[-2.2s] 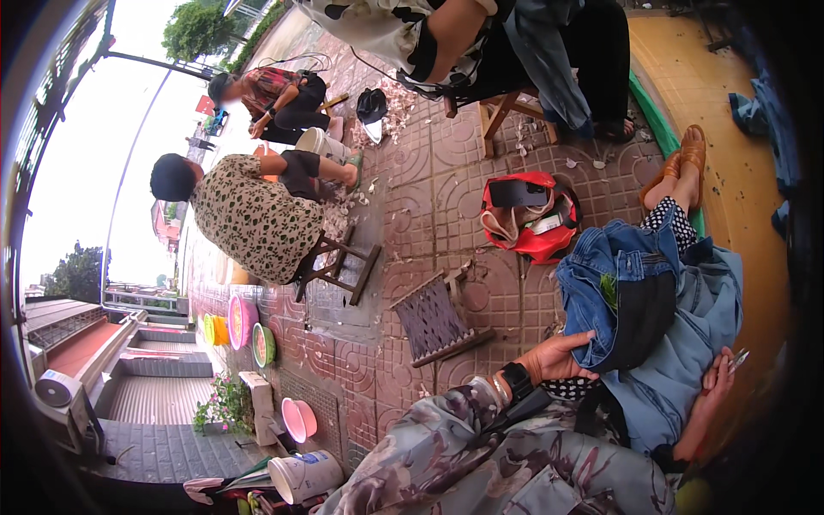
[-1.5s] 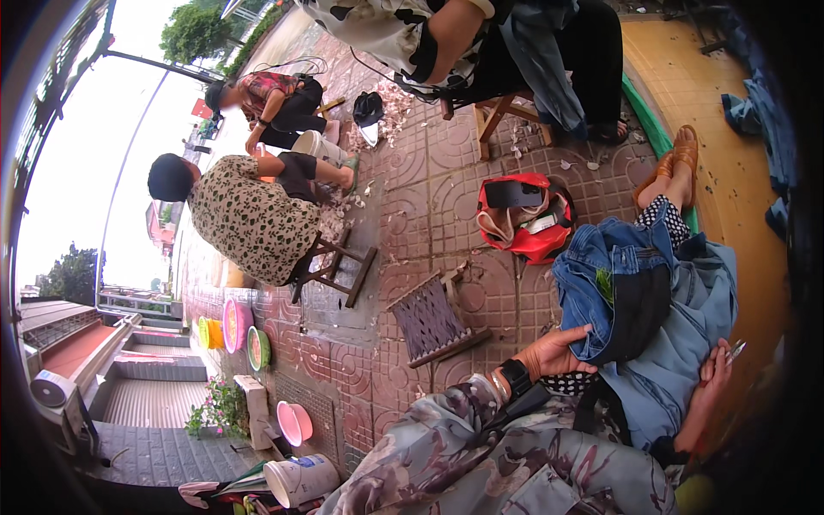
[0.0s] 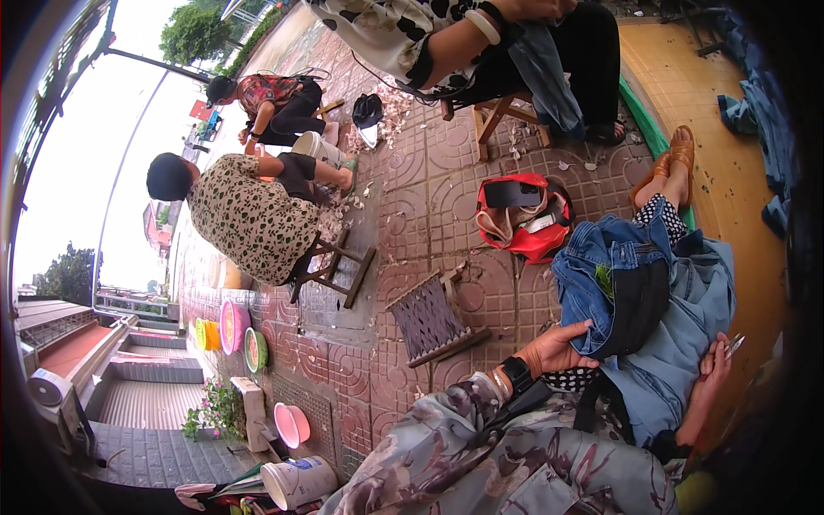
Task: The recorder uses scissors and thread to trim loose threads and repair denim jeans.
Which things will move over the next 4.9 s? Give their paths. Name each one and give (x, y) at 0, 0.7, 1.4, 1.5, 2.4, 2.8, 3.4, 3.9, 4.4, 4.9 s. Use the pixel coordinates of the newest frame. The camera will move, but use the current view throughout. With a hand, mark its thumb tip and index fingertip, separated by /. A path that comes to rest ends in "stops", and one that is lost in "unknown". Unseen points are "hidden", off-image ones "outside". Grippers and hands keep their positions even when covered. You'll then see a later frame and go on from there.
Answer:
blue denim jeans: (642, 306) (643, 307) hidden hidden (641, 308) (642, 308) (645, 308) (648, 318) (650, 327) (654, 316)
small thread snips: (733, 346) (733, 346) (733, 346) (733, 346) (733, 348) (734, 347) (736, 347) (736, 359) (686, 391) (657, 361)

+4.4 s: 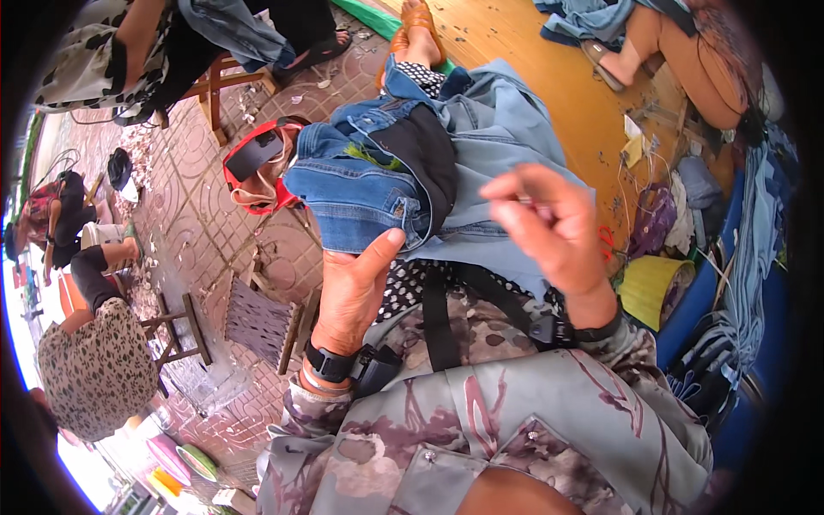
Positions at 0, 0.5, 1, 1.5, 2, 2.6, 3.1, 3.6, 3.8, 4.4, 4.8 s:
blue denim jeans: (431, 174) (427, 159) (412, 170) (420, 168) (435, 154) (445, 159) (455, 151) (439, 161) (442, 149) (436, 172) (447, 168)
small thread snips: (534, 206) (470, 202) (499, 208) (527, 179) (482, 178) (509, 181) (505, 191) (505, 196) (454, 195) (487, 172) (431, 238)
left hand: (397, 237)/(373, 194) (399, 225)/(394, 194) (296, 221)/(297, 192) (379, 239)/(379, 214) (466, 289)/(474, 262) (363, 163)/(379, 135) (418, 211)/(415, 161) (399, 200)/(383, 150) (412, 212)/(396, 163) (431, 241)/(417, 189) (362, 205)/(379, 188)
right hand: (506, 205)/(496, 192) (445, 214)/(446, 203) (480, 222)/(483, 218) (505, 199)/(504, 194) (445, 183)/(454, 174) (487, 185)/(503, 207) (462, 200)/(471, 185) (460, 200)/(463, 182) (452, 188)/(446, 170) (463, 163)/(466, 164) (432, 241)/(437, 229)

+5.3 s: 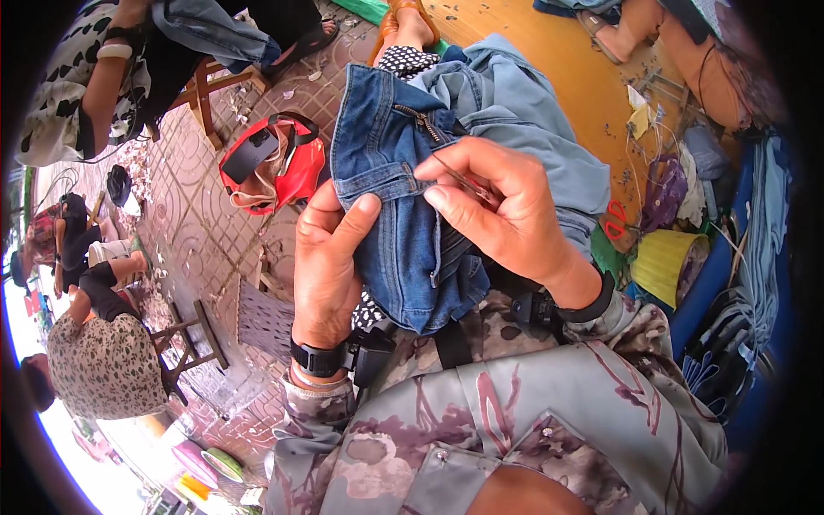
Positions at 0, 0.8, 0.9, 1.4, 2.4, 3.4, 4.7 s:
blue denim jeans: (412, 161) (439, 191) (438, 183) (442, 194) (442, 206) (438, 203) (484, 181)
small thread snips: (471, 184) (481, 150) (478, 146) (534, 174) (444, 129) (482, 191) (471, 118)
left hand: (370, 199)/(372, 174) (419, 182)/(427, 175) (419, 184)/(427, 176) (419, 196)/(424, 179) (385, 241)/(389, 216) (350, 170)/(365, 157) (381, 177)/(397, 176)
right hand: (431, 198)/(432, 183) (462, 161)/(450, 166) (462, 160)/(450, 165) (503, 174)/(491, 175) (433, 145)/(434, 117) (461, 233)/(460, 173) (443, 133)/(439, 132)

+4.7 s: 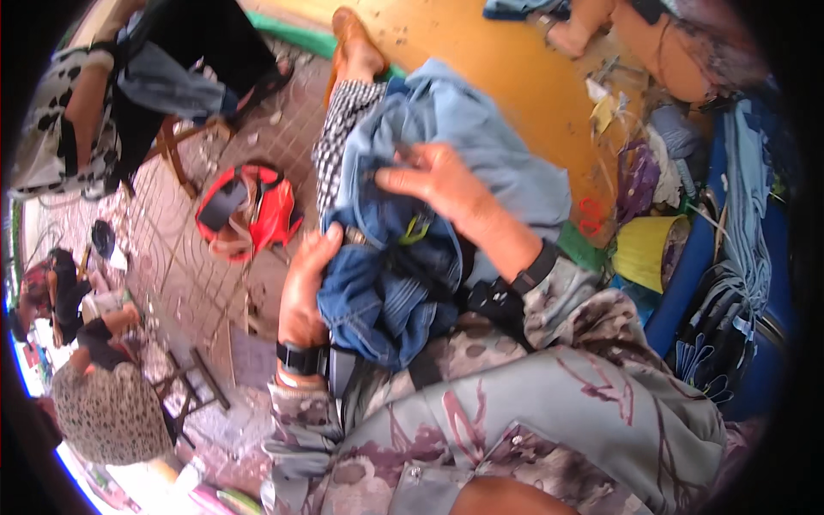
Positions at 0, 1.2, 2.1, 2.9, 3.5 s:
left hand: (330, 229)/(345, 226) (322, 223)/(357, 220) (334, 247)/(338, 212) (333, 246)/(344, 215) (335, 222)/(366, 211)
right hand: (380, 181)/(379, 179) (381, 185)/(376, 188) (377, 182)/(369, 182) (377, 184)/(371, 186) (398, 180)/(387, 179)

